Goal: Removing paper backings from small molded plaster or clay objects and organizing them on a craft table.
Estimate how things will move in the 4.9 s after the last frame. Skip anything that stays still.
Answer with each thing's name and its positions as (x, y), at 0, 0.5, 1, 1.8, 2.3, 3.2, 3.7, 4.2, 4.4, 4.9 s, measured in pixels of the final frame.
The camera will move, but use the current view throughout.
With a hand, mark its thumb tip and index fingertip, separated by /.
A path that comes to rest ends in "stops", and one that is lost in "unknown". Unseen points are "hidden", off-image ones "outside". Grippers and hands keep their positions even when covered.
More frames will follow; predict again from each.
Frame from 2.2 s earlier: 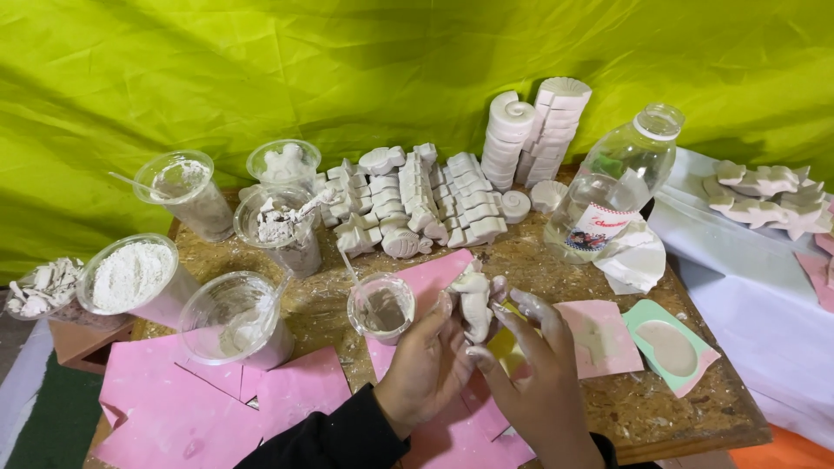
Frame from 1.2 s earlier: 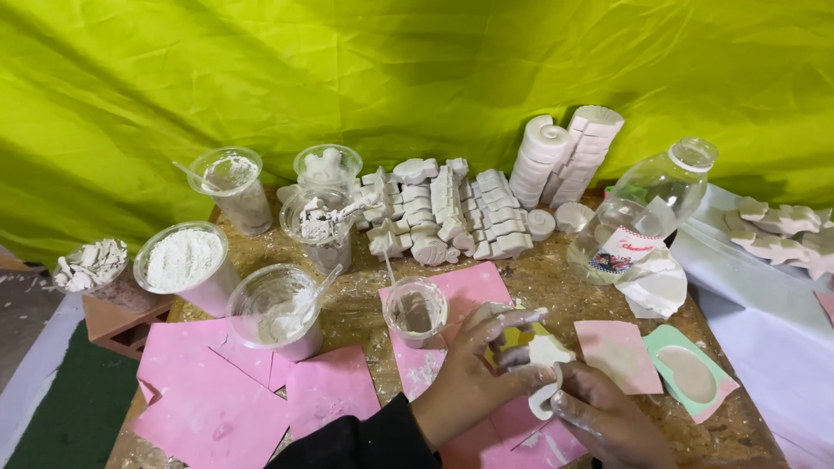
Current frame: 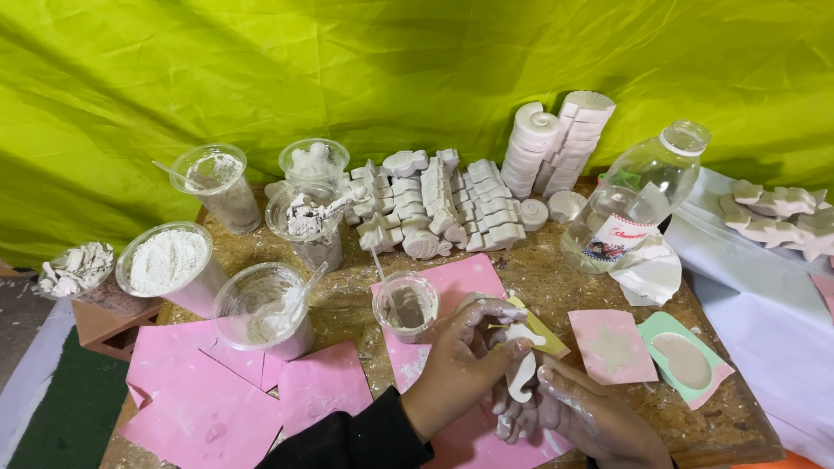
white plaster seahorse: (523, 361) (516, 342) (522, 348) (526, 360) (526, 356) (563, 312) (468, 172) (447, 159) stops
left hand: (523, 342)/(519, 320) (518, 332)/(508, 322) (516, 330)/(503, 329) (520, 338)/(506, 333) (519, 335)/(504, 336) (522, 341)/(518, 344) (516, 348)/(514, 343) (512, 362)/(505, 346) (511, 362)/(509, 336) (511, 361)/(508, 344)
right hand: (537, 375)/(501, 366) (529, 338)/(516, 365) (527, 342)/(512, 367) (538, 365)/(528, 376) (539, 365)/(516, 352) (558, 332)/(564, 312) (458, 188)/(472, 180) (443, 174)/(459, 160) stops

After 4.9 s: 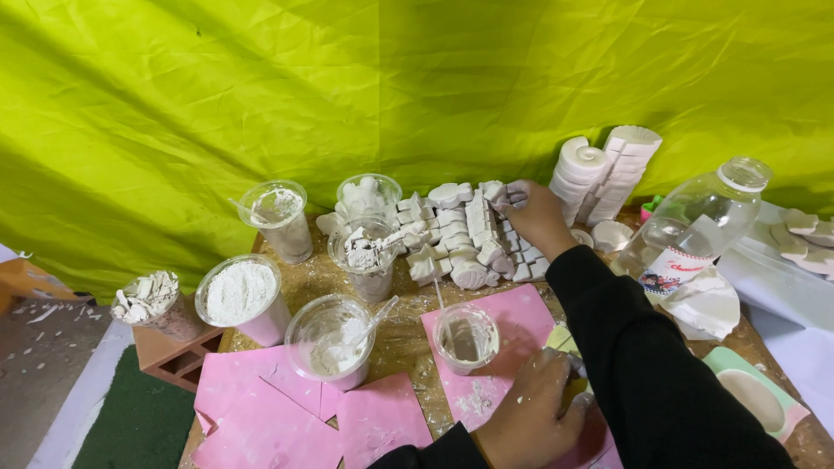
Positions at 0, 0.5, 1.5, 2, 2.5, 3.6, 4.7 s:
yellow seahorse mold: (566, 356) (566, 356) (566, 356) (579, 367) (577, 368) (567, 341) (572, 336)
small pink backing sheet: (589, 440) (589, 440) (589, 440) (589, 440) (589, 440) (589, 440) (614, 425)
left hand: (585, 398)/(579, 380) (586, 392)/(587, 377) (560, 377)/(580, 364) (578, 364)/(585, 355) (576, 364)/(580, 354) (579, 395)/(592, 376) (568, 364)/(585, 356)
right hand: (497, 205)/(504, 190) (522, 202)/(525, 177) (664, 365)/(644, 343) (589, 425)/(577, 395) (716, 401)/(697, 373) (724, 397)/(723, 358) outside

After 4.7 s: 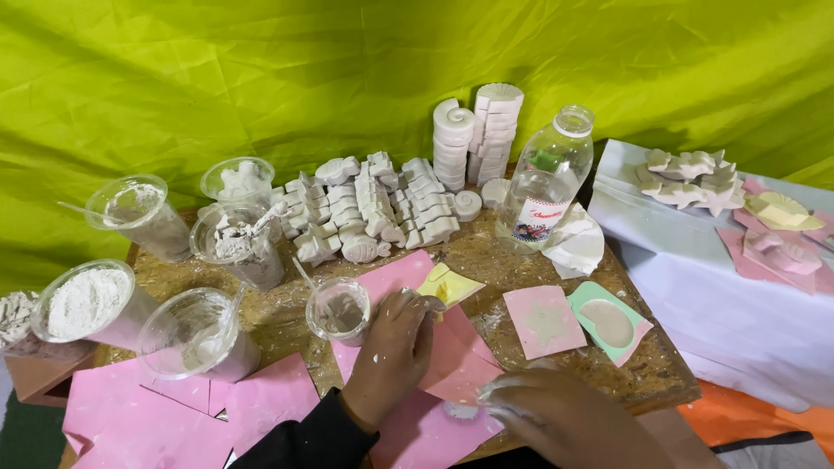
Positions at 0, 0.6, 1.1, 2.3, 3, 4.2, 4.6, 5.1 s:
yellow seahorse mold: (446, 290) (459, 319) stops
small pink backing sheet: (459, 365) (552, 345) (596, 328) (606, 318) (632, 339) (667, 343) (671, 346) (673, 361)
left hand: (428, 316)/(442, 307) (463, 365)/(481, 359) (481, 375)/(484, 352) (475, 361)/(483, 355) (482, 366)/(486, 357) (644, 362)/(632, 367) (644, 367)/(626, 356) (641, 383)/(625, 365)
right hand: (494, 412)/(474, 407) (639, 344)/(627, 332) (675, 325)/(673, 320) (662, 333)/(685, 317) (672, 348)/(686, 328) (681, 340)/(671, 361) (689, 345)/(685, 367) (682, 367)/(653, 330)

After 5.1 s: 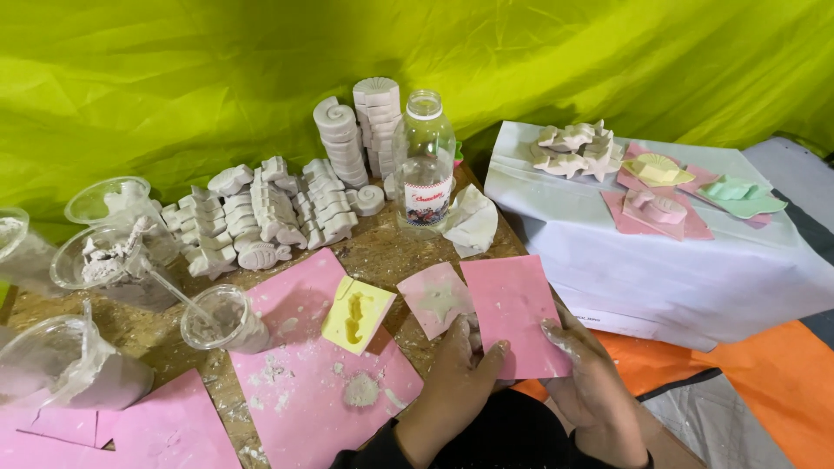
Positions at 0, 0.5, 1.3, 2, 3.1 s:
small pink backing sheet: (515, 317) (481, 335) (447, 355) (348, 344) (361, 360)
left hand: (502, 342)/(496, 328) (466, 358)/(461, 310) (469, 421)/(452, 333) (354, 377)/(338, 328) (346, 377)/(361, 346)
right hand: (543, 322)/(527, 293) (511, 342)/(497, 327) (494, 363)/(466, 341) (481, 367)/(446, 340) (480, 352)/(431, 332)

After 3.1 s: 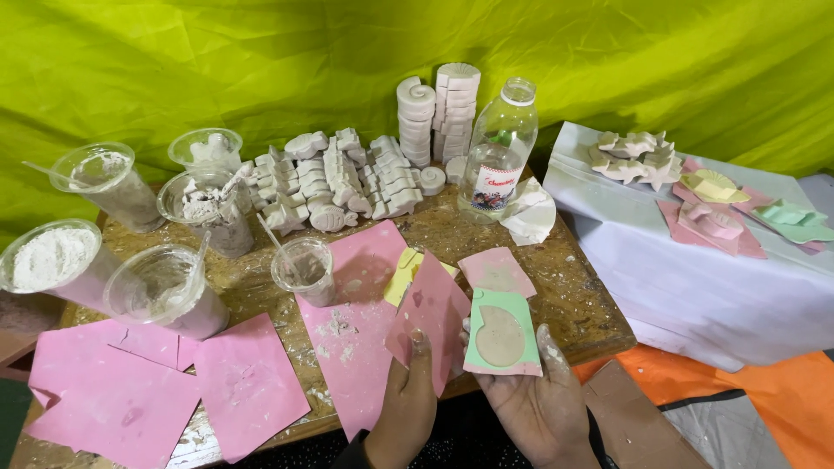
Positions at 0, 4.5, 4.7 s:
small pink backing sheet: (429, 319) hidden (347, 364)
green spiral shell mold with plaster: (502, 334) (263, 177) (345, 266)
right hand: (546, 324)/(494, 303) (321, 131)/(236, 143) (418, 237)/(327, 235)

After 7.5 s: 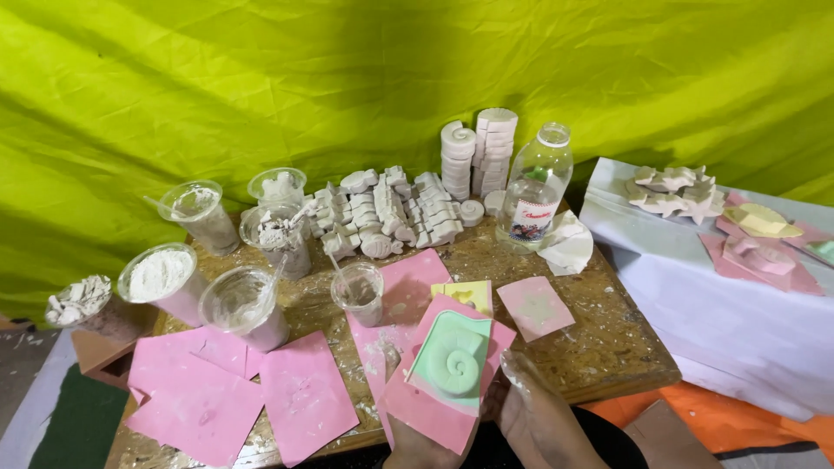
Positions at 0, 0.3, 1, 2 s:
small pink backing sheet: hidden hidden (677, 272) (689, 246)
green spiral shell mold with plaster: hidden hidden (677, 265) (688, 242)
right hand: (503, 354)/(490, 344) (537, 354)/(536, 360) (721, 263)/(709, 257) (737, 244)/(741, 236)

